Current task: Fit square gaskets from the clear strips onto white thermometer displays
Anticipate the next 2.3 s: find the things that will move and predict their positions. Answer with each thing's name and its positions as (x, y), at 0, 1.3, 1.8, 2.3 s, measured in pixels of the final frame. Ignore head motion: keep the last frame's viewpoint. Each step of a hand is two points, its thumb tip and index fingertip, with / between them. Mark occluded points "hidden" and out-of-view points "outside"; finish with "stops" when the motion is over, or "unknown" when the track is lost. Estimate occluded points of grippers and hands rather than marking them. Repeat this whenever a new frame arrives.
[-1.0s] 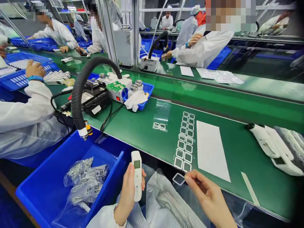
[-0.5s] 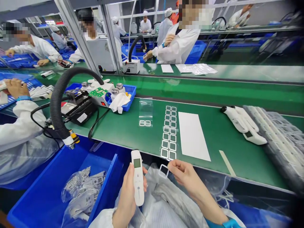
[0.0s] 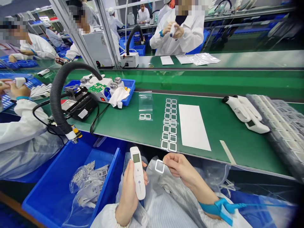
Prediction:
white thermometer: (138, 173) (150, 179) (152, 182) (160, 191)
white square gasket: (160, 167) (151, 162) (153, 164) (160, 169)
left hand: (133, 158)/(144, 162) (147, 162)/(155, 168) (149, 162)/(158, 173) (167, 175)/(166, 175)
right hand: (162, 160)/(166, 164) (154, 154)/(156, 162) (162, 169)/(153, 162) (163, 160)/(157, 158)

